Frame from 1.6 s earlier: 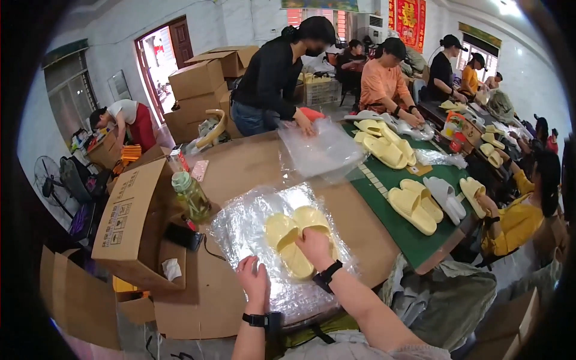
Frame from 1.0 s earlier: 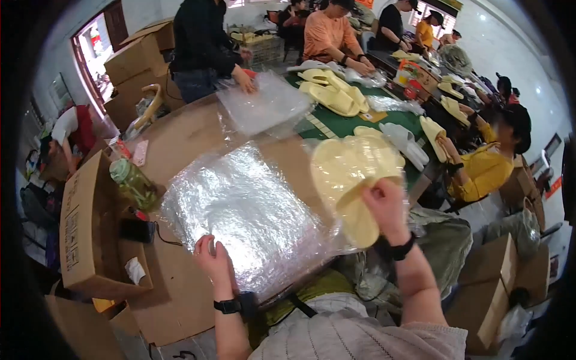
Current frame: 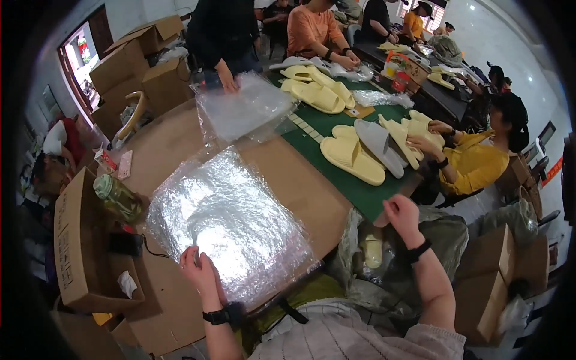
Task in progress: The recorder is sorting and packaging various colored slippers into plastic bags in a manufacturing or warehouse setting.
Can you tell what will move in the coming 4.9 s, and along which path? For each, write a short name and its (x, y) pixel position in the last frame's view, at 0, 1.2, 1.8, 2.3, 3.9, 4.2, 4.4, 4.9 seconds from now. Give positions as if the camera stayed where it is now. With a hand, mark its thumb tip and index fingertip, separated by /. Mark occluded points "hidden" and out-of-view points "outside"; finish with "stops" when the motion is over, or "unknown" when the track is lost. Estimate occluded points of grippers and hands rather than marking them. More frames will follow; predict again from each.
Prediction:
pair of yellow slippers: (351, 155) (308, 178) (298, 202) (293, 241) (240, 240) (232, 230) (227, 242) (234, 235)
left hand: (202, 256)/(197, 250) (206, 256)/(202, 251) (221, 255)/(213, 252) (236, 276)/(226, 260) (266, 274)/(268, 263) (254, 284)/(253, 271) (235, 275)/(223, 259) (237, 266)/(216, 244)
right hand: (385, 203)/(390, 204) (312, 172)/(322, 168) (317, 193)/(319, 187) (313, 233)/(317, 224) (254, 245)/(261, 237) (242, 235)/(245, 223) (269, 263)/(262, 246) (289, 244)/(291, 240)

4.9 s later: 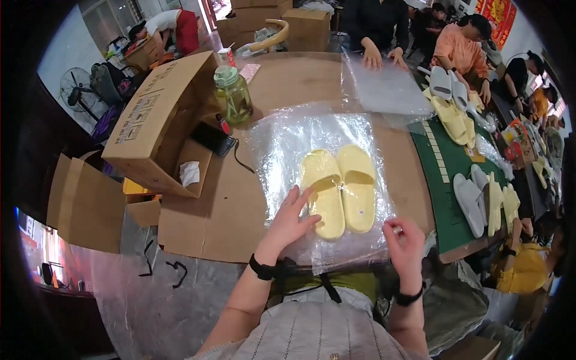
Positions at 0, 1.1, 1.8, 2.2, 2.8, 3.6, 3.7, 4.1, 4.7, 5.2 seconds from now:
left hand: (317, 218)/(310, 188) (303, 205)/(294, 186) (313, 213)/(295, 188) (313, 213)/(294, 189) (311, 211)/(296, 186) (289, 259)/(302, 249) (292, 257)/(299, 249) (286, 248)/(291, 238) (305, 259)/(306, 246) (287, 219)/(288, 219)
right hand: (384, 226)/(387, 223) (340, 190)/(348, 191) (350, 212)/(361, 199) (348, 250)/(348, 211) (348, 230)/(345, 213) (403, 242)/(390, 228) (400, 245)/(389, 233) (397, 239)/(398, 237) (405, 213)/(401, 216) (391, 223)/(392, 221)

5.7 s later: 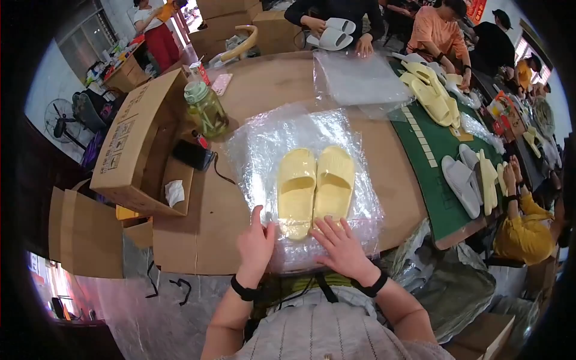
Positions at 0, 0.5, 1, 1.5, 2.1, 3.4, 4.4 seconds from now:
pair of yellow slippers: (315, 190) (315, 190) (316, 182) (312, 181) (328, 181) (416, 269) hidden
clear plastic bag: (315, 187) (314, 186) (314, 179) (311, 177) (328, 180) (416, 269) hidden
pair of gray slippers: (463, 181) (463, 181) (463, 181) (463, 181) (463, 181) (462, 175) (411, 170)
left hand: (272, 226)/(265, 215) (301, 238)/(299, 213) (302, 236)/(300, 212) (303, 240)/(299, 207) (291, 210)/(276, 188) (293, 220)/(276, 192) (299, 218)/(278, 193)
right hand: (320, 254)/(317, 229) (344, 248)/(349, 219) (311, 199)/(328, 193) (304, 183)/(315, 183) (338, 186)/(344, 187) (468, 199)/(473, 193) (419, 159)/(420, 158)

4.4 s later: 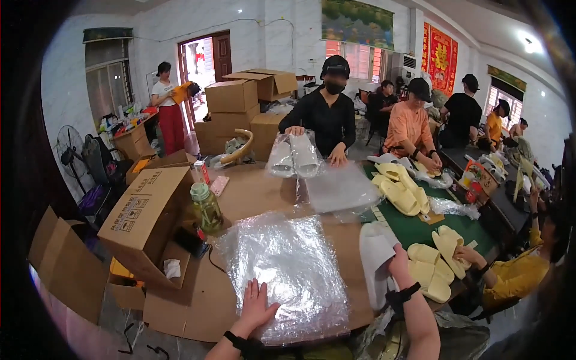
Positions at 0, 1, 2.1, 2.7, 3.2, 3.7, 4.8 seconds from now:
pair of gray slippers: (380, 261) (345, 277) (358, 300) (349, 295) (358, 299) (371, 300) (340, 314)
left hand: (279, 305)/(262, 284) (280, 305)/(264, 284) (276, 301)/(271, 282) (252, 285)/(237, 265) (264, 286)/(252, 266) (283, 315)/(281, 297) (288, 305)/(290, 298)
right hand: (385, 250)/(387, 249) (349, 274)/(356, 275) (367, 304)/(373, 304) (357, 299)/(364, 299) (365, 300)/(372, 300) (380, 307)/(384, 303) (355, 329)/(354, 315)

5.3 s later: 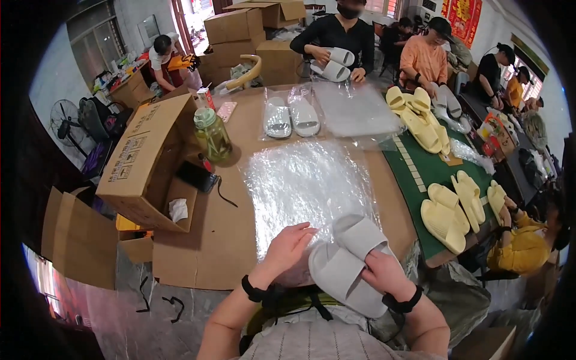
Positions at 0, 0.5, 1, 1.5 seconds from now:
pair of gray slippers: (351, 262) (337, 250) (315, 193) (313, 198)
left hand: (308, 237)/(313, 230) (324, 250)/(331, 240) (326, 259)/(337, 250) (277, 251)/(275, 241)
right hand: (362, 273)/(365, 264) (343, 258)/(346, 250) (316, 196)/(322, 189) (361, 276)/(360, 271)

